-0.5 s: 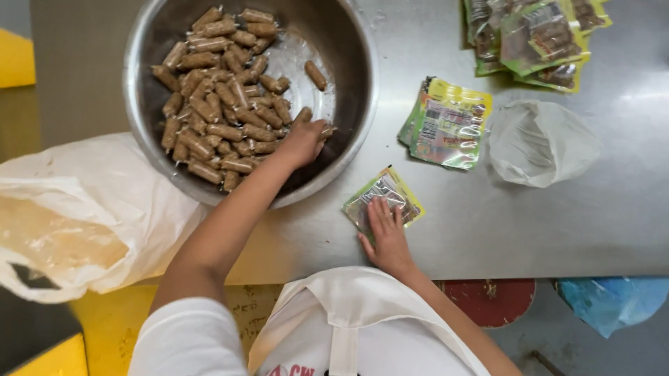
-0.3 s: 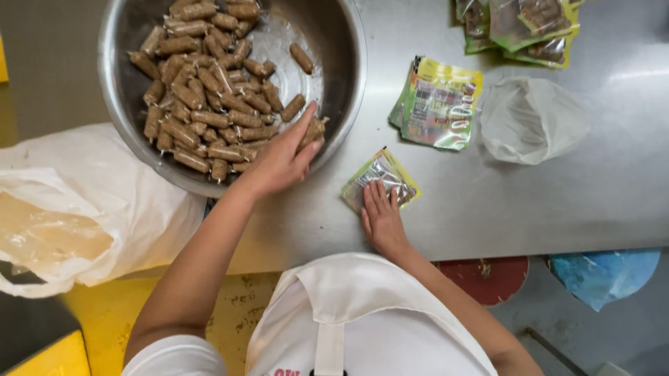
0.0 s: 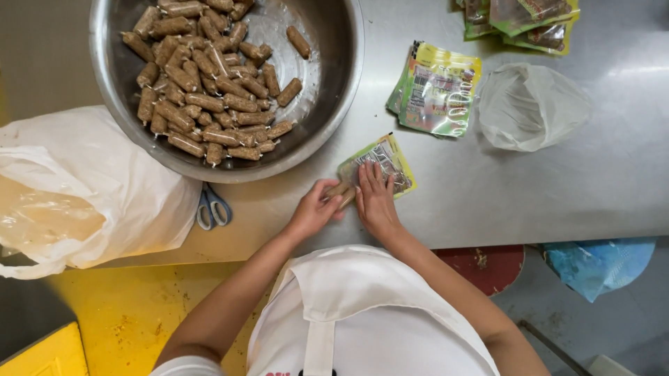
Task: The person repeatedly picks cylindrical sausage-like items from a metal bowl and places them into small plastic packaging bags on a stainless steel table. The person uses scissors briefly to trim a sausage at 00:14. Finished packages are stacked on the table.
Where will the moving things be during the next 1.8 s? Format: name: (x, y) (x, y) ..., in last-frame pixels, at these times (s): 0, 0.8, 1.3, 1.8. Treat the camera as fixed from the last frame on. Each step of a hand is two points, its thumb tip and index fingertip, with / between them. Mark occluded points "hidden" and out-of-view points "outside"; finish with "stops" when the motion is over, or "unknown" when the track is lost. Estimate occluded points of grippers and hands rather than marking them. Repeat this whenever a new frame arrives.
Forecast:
green and yellow plastic pouch: (377, 169) (375, 175) (372, 176) (400, 160)
small brown wrapped sausage: (290, 92) (328, 144) (350, 174) hidden
left hand: (340, 196)/(337, 182) (301, 92)/(301, 75) (342, 177)/(346, 167) (394, 174)/(395, 159)
right hand: (357, 189)/(360, 166) (378, 185)/(378, 170) (376, 197)/(393, 154) (402, 179)/(400, 166)

